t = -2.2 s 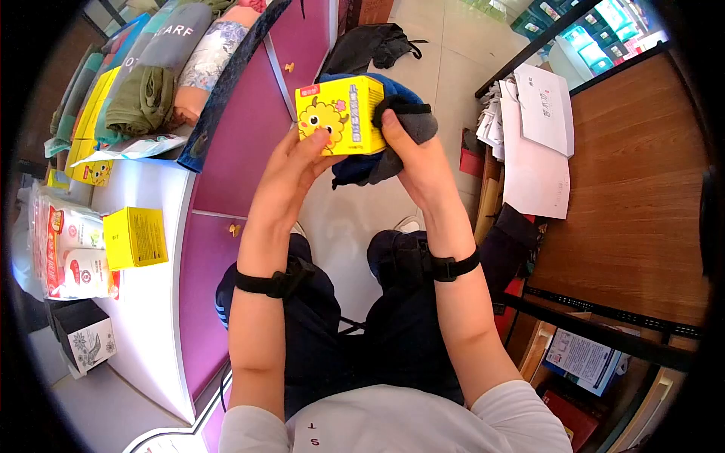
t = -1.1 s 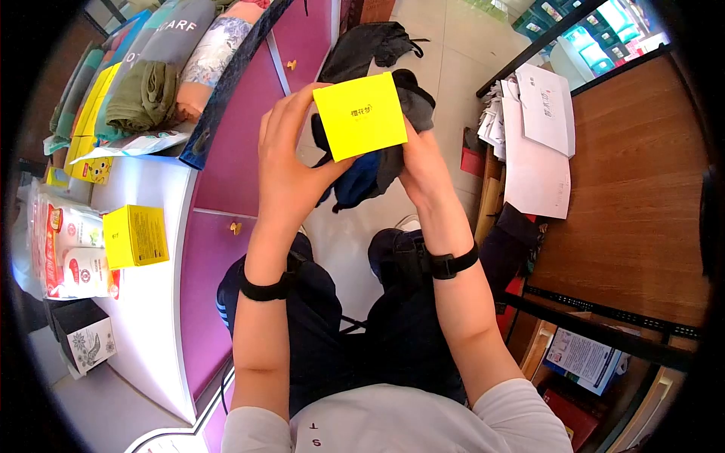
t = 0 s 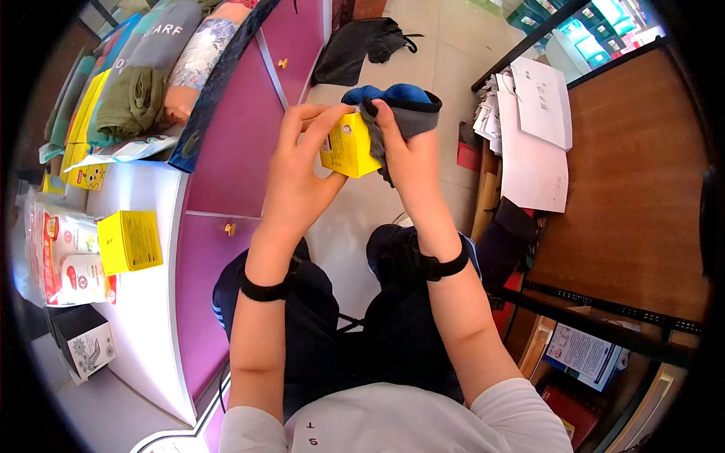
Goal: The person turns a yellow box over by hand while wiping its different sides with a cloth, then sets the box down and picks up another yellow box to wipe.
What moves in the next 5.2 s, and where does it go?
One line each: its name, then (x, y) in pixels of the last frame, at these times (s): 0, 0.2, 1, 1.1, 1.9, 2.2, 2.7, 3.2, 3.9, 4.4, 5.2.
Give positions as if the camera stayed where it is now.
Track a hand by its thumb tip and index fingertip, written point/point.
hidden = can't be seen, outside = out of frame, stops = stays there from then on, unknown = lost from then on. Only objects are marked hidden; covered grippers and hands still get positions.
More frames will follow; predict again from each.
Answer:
yellow cartoon box: (350, 145) (358, 145) (331, 108) (324, 106) (275, 108) (272, 107) (337, 114) (323, 111) (315, 109) (201, 47) (93, 254)
gray and blue cloth: (397, 118) (409, 115) (386, 91) (382, 98) (325, 111) (314, 106) (385, 88) (378, 109) (362, 150) (404, 105) (374, 121)
left hand: (345, 159)/(348, 107) (350, 162)/(352, 109) (347, 143)/(299, 93) (342, 140)/(298, 97) (274, 109)/(307, 113) (268, 107)/(302, 114) (296, 110)/(343, 110) (295, 107)/(310, 105) (346, 133)/(291, 96) (260, 90)/(79, 61) unknown
right hand: (374, 103)/(373, 103) (389, 95)/(389, 103) (389, 100)/(364, 80) (368, 119)/(354, 95) (323, 160)/(306, 130) (316, 164)/(302, 133) (368, 102)/(350, 84) (361, 103)/(340, 87) (362, 91)/(339, 100) (469, 68)/(413, 60) (432, 68)/(378, 76)

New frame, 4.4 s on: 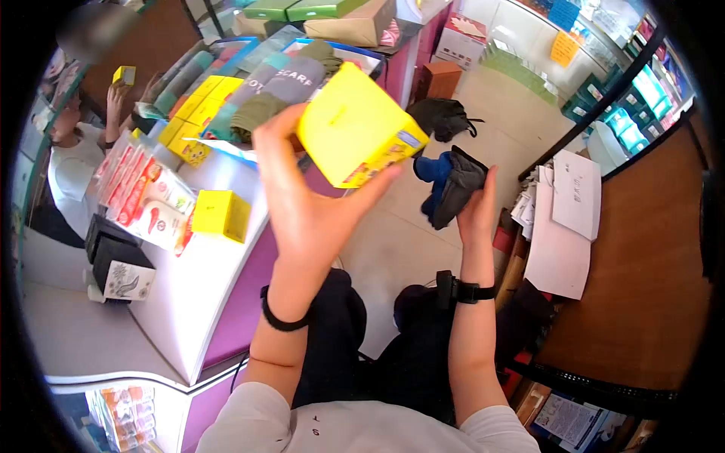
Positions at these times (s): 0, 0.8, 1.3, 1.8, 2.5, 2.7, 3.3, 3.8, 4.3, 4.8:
yellow cartoon box: (358, 127) (198, 208) stops
yellow cartoon box: (190, 149) (190, 149) (190, 149) (190, 149) (185, 150) (167, 108) (409, 167) (436, 182) (397, 198) (397, 193)
gray and blue cloth: (451, 185) (429, 192) (422, 204) (445, 193) (448, 193) (449, 191) (468, 185) (504, 186) (412, 190) (417, 199)
left hand: (387, 163)/(313, 106) (197, 222)/(137, 189) (183, 132)/(171, 120) (197, 148)/(187, 133) (188, 138)/(174, 123) (174, 102)/(153, 85) (397, 181)/(399, 131) (430, 196)/(424, 157) (401, 209)/(395, 174) (387, 210)/(397, 168)
right hand: (498, 163)/(463, 152) (474, 161)/(438, 159) (465, 160)/(428, 162) (491, 165)/(452, 162) (496, 167)/(463, 157) (498, 169)/(464, 155) (467, 187)/(470, 169) (530, 177)/(515, 163) (418, 175)/(410, 183) (420, 179)/(411, 176)

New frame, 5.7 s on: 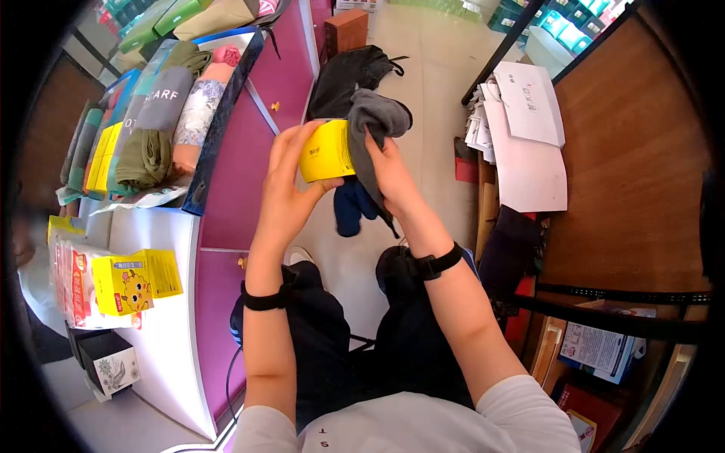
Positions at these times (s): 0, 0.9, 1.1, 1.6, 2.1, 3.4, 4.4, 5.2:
yellow cartoon box: (327, 151) (317, 153) (329, 153) (304, 152) (321, 170) (311, 166) (324, 171) (300, 144)
gray and blue cloth: (369, 142) (358, 167) (349, 189) (359, 141) (355, 157) (353, 124) (364, 135) (372, 134)
left hand: (334, 179)/(317, 122) (325, 188)/(297, 129) (332, 181)/(299, 127) (309, 172)/(281, 127) (329, 183)/(317, 139) (315, 186)/(296, 143) (337, 185)/(313, 139) (315, 164)/(275, 129)
right hand: (362, 124)/(352, 130) (358, 123)/(334, 141) (353, 132)/(335, 143) (335, 158)/(341, 135) (340, 132)/(337, 126) (410, 103)/(367, 91) (336, 133)/(341, 119) (355, 127)/(339, 120)

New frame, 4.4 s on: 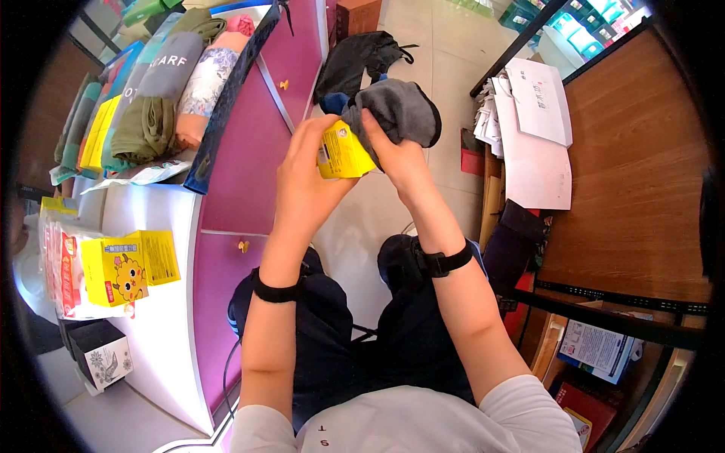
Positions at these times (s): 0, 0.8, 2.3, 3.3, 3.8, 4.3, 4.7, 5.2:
yellow cartoon box: (344, 151) (321, 119) (316, 113) (342, 128) (342, 146) (343, 131) (326, 122) (351, 145)
gray and blue cloth: (391, 116) (400, 114) (393, 112) (419, 114) (401, 120) (418, 122) (411, 113) (411, 125)
left hand: (358, 166)/(336, 115) (336, 142)/(295, 101) (325, 144)/(276, 95) (345, 155)/(313, 106) (350, 172)/(336, 116) (360, 161)/(331, 106) (334, 154)/(300, 94) (350, 166)/(349, 112)
right hand: (362, 110)/(366, 97) (385, 105)/(364, 98) (387, 110)/(364, 96) (399, 93)/(392, 93) (357, 128)/(360, 113) (380, 105)/(375, 103) (414, 100)/(389, 89) (376, 114)/(370, 103)

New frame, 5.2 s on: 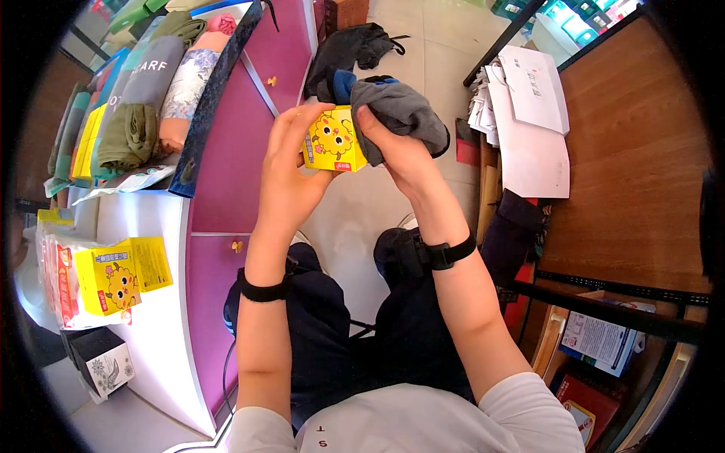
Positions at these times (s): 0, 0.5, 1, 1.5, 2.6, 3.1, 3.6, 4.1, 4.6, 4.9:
yellow cartoon box: (334, 139) (339, 133) (306, 115) (322, 122) (313, 110) (335, 128) (314, 114) (350, 145) (314, 126) (321, 133)
gray and blue cloth: (397, 116) (418, 107) (379, 124) (392, 121) (390, 120) (401, 117) (389, 122) (413, 107) (379, 122) (388, 120)
left hand: (336, 162)/(331, 105) (346, 167)/(314, 103) (320, 150)/(283, 85) (332, 156)/(298, 95) (324, 146)/(280, 87) (346, 159)/(321, 97) (332, 146)/(284, 87) (352, 185)/(322, 109) (328, 156)/(294, 96) (338, 163)/(303, 99)
right hand: (359, 106)/(353, 96) (372, 96)/(375, 87) (334, 140)/(331, 116) (361, 95)/(345, 95) (371, 104)/(341, 93) (377, 92)/(351, 96) (366, 113)/(344, 101) (402, 79)/(375, 80) (335, 143)/(331, 118) (347, 122)/(336, 108)

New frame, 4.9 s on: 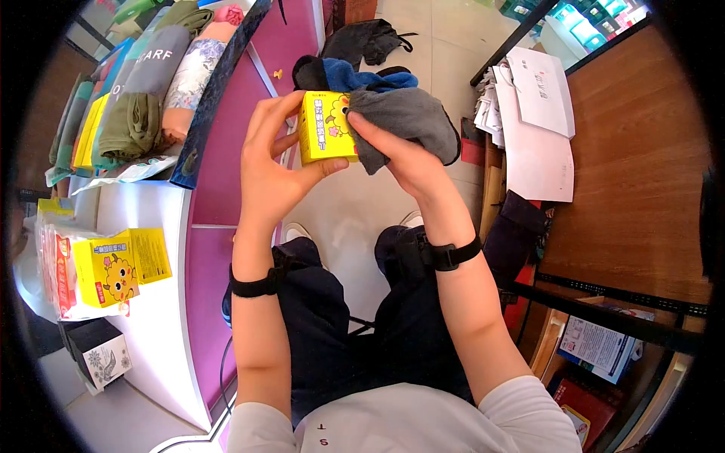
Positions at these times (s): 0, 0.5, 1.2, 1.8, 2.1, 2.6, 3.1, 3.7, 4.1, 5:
yellow cartoon box: (328, 127) (329, 123) (332, 127) (329, 104) (345, 103) (314, 99) (337, 113) (320, 97) (318, 127) (335, 132)
gray and blue cloth: (397, 116) (396, 111) (401, 111) (408, 113) (420, 117) (421, 93) (402, 121) (416, 120) (384, 128) (400, 121)
left hand: (344, 158)/(311, 92) (344, 150)/(309, 90) (336, 161)/(306, 92) (332, 134)/(294, 93) (368, 145)/(313, 91) (317, 132)/(267, 86) (340, 144)/(304, 86) (313, 117)/(278, 90) (315, 121)/(291, 103) (334, 132)/(312, 108)
right hand: (355, 116)/(344, 102) (365, 115)/(354, 99) (365, 115)/(357, 99) (372, 95)/(364, 86) (398, 87)/(378, 79) (431, 80)/(400, 66) (357, 104)/(353, 97) (368, 99)/(374, 94) (320, 144)/(332, 121) (346, 119)/(350, 107)

